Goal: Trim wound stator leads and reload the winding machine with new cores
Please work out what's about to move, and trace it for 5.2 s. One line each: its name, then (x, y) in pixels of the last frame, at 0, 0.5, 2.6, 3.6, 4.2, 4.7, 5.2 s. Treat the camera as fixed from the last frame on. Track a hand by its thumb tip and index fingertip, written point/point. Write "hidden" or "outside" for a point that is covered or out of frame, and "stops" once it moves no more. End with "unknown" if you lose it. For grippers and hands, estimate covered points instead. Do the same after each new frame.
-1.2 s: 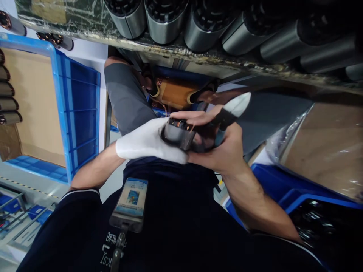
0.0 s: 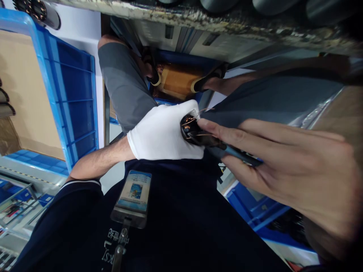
copper-wound stator: (192, 129) (197, 132) (2, 131) hidden (8, 124) stops
copper-wound stator: hidden hidden hidden hidden (154, 117) (156, 105) (185, 116)
teal-handled wire cutters: (222, 147) (222, 139) hidden (205, 129) (202, 123) (194, 111) (229, 90)
left hand: (195, 144)/(194, 129) (201, 144)/(198, 128) (12, 127)/(3, 128) unknown

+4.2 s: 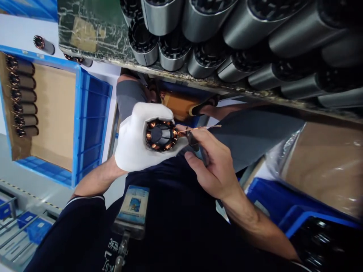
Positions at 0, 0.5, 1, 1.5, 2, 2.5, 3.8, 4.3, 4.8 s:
copper-wound stator: (161, 135) (161, 127) (182, 136) (176, 143) (177, 145) (182, 143) (139, 147) (30, 146) (28, 142)
teal-handled wire cutters: (194, 142) (190, 133) (212, 121) (207, 159) (205, 162) (205, 157) hidden hidden (161, 146)
left hand: (181, 146)/(168, 115) (174, 136)/(172, 112) (173, 156)/(169, 132) (184, 162)/(189, 144) (181, 163)/(187, 150) (185, 155)/(184, 143) (139, 160)/(138, 153) (36, 143)/(33, 145) unknown
right hand: (184, 152)/(175, 130) (178, 138)/(172, 131) (175, 154)/(185, 129) (209, 160)/(189, 134) (209, 162)/(187, 141) (207, 158)/(188, 136) unknown

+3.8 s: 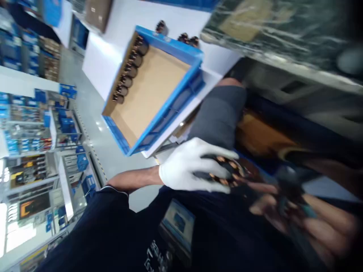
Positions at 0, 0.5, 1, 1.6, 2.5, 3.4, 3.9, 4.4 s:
copper-wound stator: (226, 171) (112, 109) stops
copper-wound stator: hidden hidden hidden hidden (359, 201) (356, 216) (331, 217) (326, 222)
teal-handled wire cutters: hidden hidden (261, 191) (338, 251) outside hidden outside outside
left hand: (221, 187)/(217, 175) (116, 109)/(113, 109) unknown

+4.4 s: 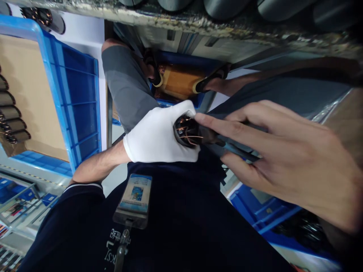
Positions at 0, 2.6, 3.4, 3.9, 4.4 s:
copper-wound stator: (188, 131) (33, 149) hidden hidden hidden
teal-handled wire cutters: (221, 142) (44, 124) (45, 117) hidden hidden
bunch of black plastic end caps: hidden hidden hidden (351, 209) (314, 188)
left hand: (194, 145)/(189, 130) (39, 152)/(31, 150) unknown
right hand: (225, 145)/(198, 117) (56, 132)/(48, 128) unknown

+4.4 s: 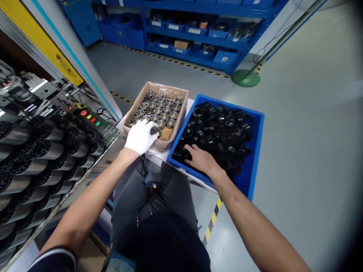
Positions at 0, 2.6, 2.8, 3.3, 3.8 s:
pair of steel stator cores: (154, 131) (142, 193) (140, 194) (133, 198) (131, 199)
bunch of black plastic end caps: (186, 154) (157, 192) (152, 189) (144, 197) (147, 199)
left hand: (155, 135)/(155, 130) (135, 177)/(147, 179) unknown
right hand: (186, 159)/(184, 150) (150, 195)/(151, 191) (147, 189)/(142, 186) (138, 202)/(135, 184) (137, 204)/(137, 188)

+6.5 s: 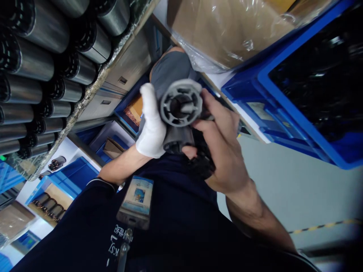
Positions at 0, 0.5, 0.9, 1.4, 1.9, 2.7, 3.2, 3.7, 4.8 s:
pair of steel stator cores: (180, 119) (184, 131) (190, 136) (187, 136) (174, 121) (185, 119) (178, 125) (136, 186) outside
bunch of black plastic end caps: (201, 157) (230, 139) (242, 150) (222, 147) (235, 143) (196, 127) (189, 124) hidden hidden
right hand: (185, 149)/(187, 123) (213, 134)/(223, 120) (209, 141)/(238, 131) (197, 142)/(224, 116) (222, 132)/(214, 116) (191, 150)/(213, 124) unknown

